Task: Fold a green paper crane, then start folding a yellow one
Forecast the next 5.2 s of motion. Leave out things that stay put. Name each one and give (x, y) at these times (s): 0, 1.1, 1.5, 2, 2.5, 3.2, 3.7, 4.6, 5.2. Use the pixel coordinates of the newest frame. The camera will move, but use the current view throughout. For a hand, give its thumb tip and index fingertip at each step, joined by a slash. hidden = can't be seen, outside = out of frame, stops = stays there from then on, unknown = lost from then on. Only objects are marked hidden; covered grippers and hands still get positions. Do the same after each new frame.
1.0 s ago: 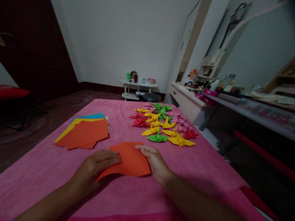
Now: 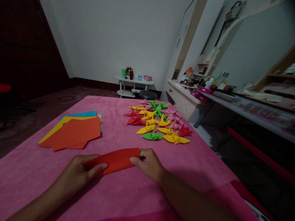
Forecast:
orange paper sheet: (118, 160) (117, 157) (117, 157) (117, 157) (117, 157) (118, 158) (115, 158) (76, 117) (71, 138)
yellow paper sheet: (57, 128) (57, 128) (57, 128) (57, 128) (57, 128) (57, 128) (57, 128) (57, 128) (47, 121)
left hand: (109, 164)/(106, 170) (108, 160)/(94, 166) (108, 159)/(93, 165) (108, 160)/(94, 166) (108, 160)/(93, 165) (107, 161)/(94, 166) (106, 159)/(106, 160) (56, 129)/(52, 128) (57, 131)/(53, 129)
right hand: (131, 160)/(129, 161) (133, 159)/(137, 160) (133, 159)/(138, 160) (133, 158)/(138, 159) (133, 158)/(138, 159) (133, 157)/(135, 158) (133, 153)/(132, 155) (106, 124)/(97, 121) (97, 147)/(85, 143)

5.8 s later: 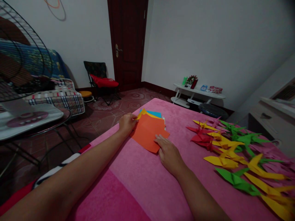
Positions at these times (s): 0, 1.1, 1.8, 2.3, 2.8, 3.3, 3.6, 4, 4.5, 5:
orange paper sheet: (149, 132) (152, 134) (156, 148) stops
yellow paper sheet: (142, 114) hidden (195, 156) (194, 162) (194, 172) (190, 174) (185, 175) (183, 179) (183, 182) (179, 179)
orange paper sheet: hidden (131, 98) hidden hidden (181, 142) (161, 119) (155, 128) (155, 128) (154, 125) (163, 127)
left hand: (138, 120)/(137, 118) (144, 114)/(141, 115) (171, 140)/(166, 143) (173, 146)/(169, 148) (176, 147)/(172, 157) (151, 119)/(148, 122) (149, 127)/(147, 121) (152, 131)/(147, 122) (145, 128)/(144, 115) (155, 137)/(156, 136)
right hand: (162, 149)/(154, 140) (167, 154)/(159, 142) unknown

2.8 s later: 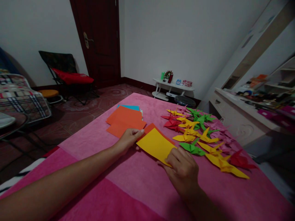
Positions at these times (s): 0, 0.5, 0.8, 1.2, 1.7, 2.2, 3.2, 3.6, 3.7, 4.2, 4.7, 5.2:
orange paper sheet: (124, 120) (124, 120) (124, 120) (124, 120) (124, 120) (133, 134) (136, 130) (138, 129) (137, 129) (131, 109) (129, 112) (128, 112)
yellow paper sheet: (156, 145) (155, 149) (152, 150) (151, 154) (150, 155) (151, 154) (151, 155) (152, 156) (152, 156) (152, 154) (151, 154) (153, 152)
orange paper sheet: (152, 128) (135, 111) (131, 120) (132, 120) (131, 117) (138, 118) (129, 112) (127, 112) (127, 112) (126, 107) (127, 109) (129, 109)
left hand: (147, 132)/(145, 141) (125, 111)/(123, 115) (125, 119)/(123, 114) (129, 123)/(125, 115) (122, 121)/(120, 109) (132, 128)/(133, 127) (125, 112)/(123, 111) (132, 124)/(123, 117) (132, 124)/(123, 118) (125, 110)/(122, 111) (125, 121)/(127, 118) (143, 160)/(149, 158)
right hand: (162, 158)/(168, 165) (155, 166)/(154, 169) (156, 169)/(151, 171) (160, 173)/(154, 176) (155, 173)/(153, 172) (154, 171)/(152, 172) (153, 172)/(151, 172) (153, 173)/(151, 173) (153, 173)/(151, 174) (152, 174)/(151, 173) (157, 174)/(150, 174) (162, 169)/(158, 166)

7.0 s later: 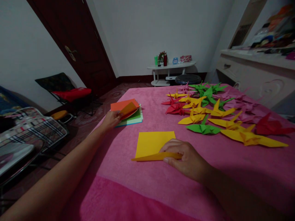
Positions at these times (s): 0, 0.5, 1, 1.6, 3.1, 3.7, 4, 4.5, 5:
yellow paper sheet: (155, 146) (156, 146) (154, 149) (154, 150) (158, 139) (159, 142) (163, 135) (165, 137) (167, 136)
stack of multicolored paper: (130, 114) (128, 112) (129, 115) (133, 120) (126, 123) stops
left hand: (123, 115)/(121, 120) (120, 112)/(120, 115) (125, 116)/(124, 118) (125, 121)/(126, 121) (149, 141)/(152, 143) (150, 145)/(151, 141) (154, 136)/(155, 133) (150, 131)/(150, 133) (150, 134)/(149, 141)
right hand: (166, 159)/(160, 157) (166, 158)/(161, 157) (167, 161)/(163, 164) (168, 162)/(163, 166) (167, 139)/(168, 135) (168, 143)/(171, 141) (179, 134)/(178, 134) (180, 133)/(182, 139) (185, 130)/(185, 135)

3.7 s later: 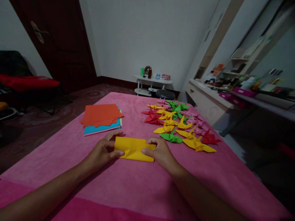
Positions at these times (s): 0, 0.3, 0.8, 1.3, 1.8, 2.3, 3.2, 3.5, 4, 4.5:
yellow paper sheet: (135, 149) (140, 142) (141, 144) (142, 144) (142, 144) (142, 144) (142, 143) (142, 143) (142, 144) (141, 146)
left hand: (125, 152)/(127, 148) (130, 143)/(132, 141) (127, 138)/(127, 140) (127, 141)/(125, 148) (127, 139)/(126, 145) (127, 141)/(126, 141) (126, 139)/(125, 141) (126, 139)/(124, 142) stops
right hand: (142, 150)/(146, 148) (152, 141)/(152, 141) (154, 141)/(154, 146) (157, 138)/(158, 143) (158, 139)/(159, 141) (158, 139)/(162, 142) (158, 138)/(162, 141) (158, 139)/(162, 142) (158, 139)/(162, 143) (157, 140)/(163, 140)

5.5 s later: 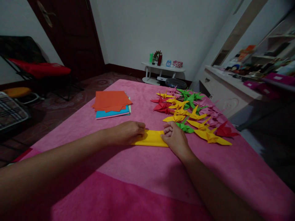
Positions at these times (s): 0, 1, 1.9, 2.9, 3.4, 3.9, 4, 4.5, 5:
yellow paper sheet: (151, 138) (151, 140) (153, 140) (148, 141) (149, 128) (153, 152) (159, 152) (153, 129) (153, 123)
left hand: (144, 137)/(143, 140) (141, 148)/(143, 136) (146, 138)/(145, 136) (132, 149)/(135, 124) (137, 118)/(139, 120) (150, 129)/(147, 131) (152, 132)/(149, 135) (150, 134)/(149, 138) (140, 118)/(142, 126)
right hand: (163, 136)/(164, 128) (162, 135)/(163, 130) (112, 159)/(131, 124) (158, 141)/(158, 129) (158, 130)/(162, 132) (157, 125)/(158, 130) (161, 123)/(162, 128) (167, 125)/(166, 117) (161, 125)/(160, 128)

